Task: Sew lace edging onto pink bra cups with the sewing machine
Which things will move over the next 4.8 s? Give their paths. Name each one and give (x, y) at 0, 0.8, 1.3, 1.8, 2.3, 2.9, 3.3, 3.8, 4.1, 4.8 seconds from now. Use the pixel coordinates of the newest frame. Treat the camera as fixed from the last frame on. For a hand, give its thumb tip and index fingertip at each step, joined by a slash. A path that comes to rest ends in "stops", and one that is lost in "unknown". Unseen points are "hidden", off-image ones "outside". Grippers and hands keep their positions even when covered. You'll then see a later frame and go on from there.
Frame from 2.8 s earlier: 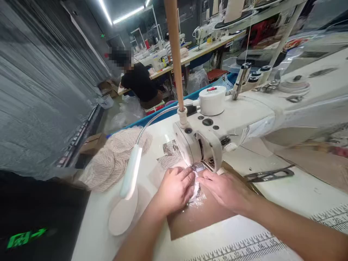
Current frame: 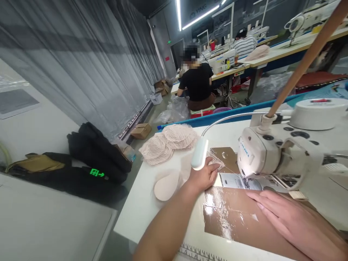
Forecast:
pink padded bra cup with lace: (166, 186) (205, 256) (246, 228) (248, 225) (243, 218) (237, 214) (235, 210) (230, 203) stops
left hand: (217, 171)/(220, 166) (195, 228)/(191, 225) (224, 183)/(228, 188) (250, 207)/(252, 194) (247, 202)/(249, 185) (250, 205)/(256, 202) (245, 201)/(251, 197) (239, 195)/(254, 195) (238, 202)/(257, 198) (238, 199)/(256, 196)
right hand: (264, 204)/(248, 195) (264, 202)/(251, 195) (264, 217)/(279, 235) (264, 206)/(255, 201) (265, 201)/(260, 204) (272, 203)/(255, 202) (271, 203)/(258, 208) (274, 198)/(257, 195) (272, 201)/(253, 196) (269, 201)/(253, 200)

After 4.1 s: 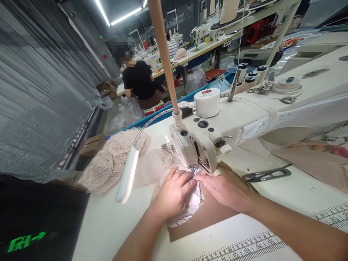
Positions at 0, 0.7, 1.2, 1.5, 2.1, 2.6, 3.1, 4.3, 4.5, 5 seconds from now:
pink padded bra cup with lace: (182, 197) (182, 196) (181, 194) (181, 193) (178, 187) (177, 184) (179, 185) (176, 182) stops
left hand: (189, 192)/(199, 182) (188, 190)/(198, 179) (188, 187)/(197, 177) (189, 186)/(197, 177) (189, 184)/(192, 172) (192, 196)/(189, 188) (181, 182)/(178, 191) (194, 195)/(195, 176) (191, 196)/(195, 181) (188, 196)/(197, 190)
right hand: (207, 179)/(197, 180) (206, 180)/(198, 183) (208, 180)/(197, 180) (208, 179)/(197, 180) (206, 178)/(196, 180) (207, 181)/(201, 186) (210, 185)/(205, 193) (212, 181)/(196, 176) (213, 184)/(197, 184) (212, 191)/(205, 197)

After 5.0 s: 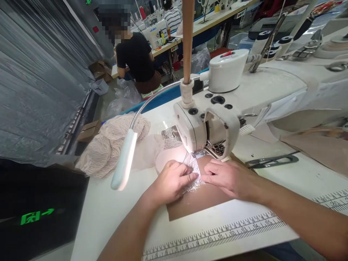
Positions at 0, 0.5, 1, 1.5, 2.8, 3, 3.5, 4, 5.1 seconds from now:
pink padded bra cup with lace: (176, 165) (176, 166) (176, 166) (176, 166) (171, 159) (170, 158) (183, 175) (183, 176) (179, 167)
left hand: (189, 181)/(198, 175) (186, 181)/(198, 177) (188, 184)/(201, 182) (187, 174)/(197, 164) (184, 166)/(192, 157) (184, 165)/(187, 153) (192, 174)/(194, 166) (197, 178)/(197, 162) (190, 170)/(184, 177)
right hand: (213, 177)/(205, 182) (215, 177)/(205, 181) (212, 177)/(204, 181) (215, 181)/(206, 186) (212, 167)/(196, 162) (210, 165)/(198, 165) (209, 164)/(198, 166) (208, 167)/(203, 171) (201, 167)/(205, 174)

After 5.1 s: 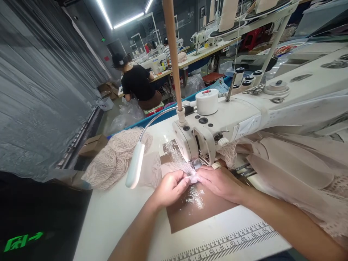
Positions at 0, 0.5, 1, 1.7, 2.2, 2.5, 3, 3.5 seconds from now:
pink padded bra cup with lace: (179, 176) (180, 178) (178, 178) (173, 173) (169, 170) (168, 169) (163, 169) (152, 180)
left hand: (190, 179)/(184, 186) (192, 182)/(189, 191) (197, 190)/(197, 174) (190, 180)/(193, 169) (184, 178)/(191, 169) (180, 175)/(186, 166) (182, 174)/(183, 165) (173, 175)/(173, 164)
right hand: (200, 176)/(204, 183) (200, 183)/(211, 192) (205, 185)/(212, 195) (203, 181)/(202, 186) (202, 182)/(199, 183) (200, 180)/(194, 178) stops

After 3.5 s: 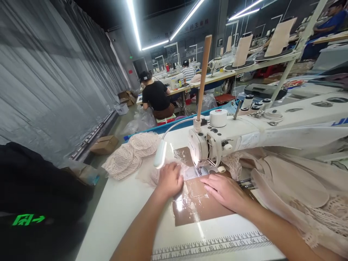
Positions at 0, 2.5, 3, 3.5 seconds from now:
pink padded bra cup with lace: (165, 174) hidden (174, 191) (174, 191)

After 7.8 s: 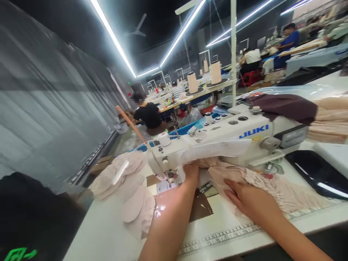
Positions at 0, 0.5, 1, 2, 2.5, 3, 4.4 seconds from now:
black thread snips: (204, 188) (208, 188) (208, 205) (204, 202) (203, 201) (204, 201) hidden

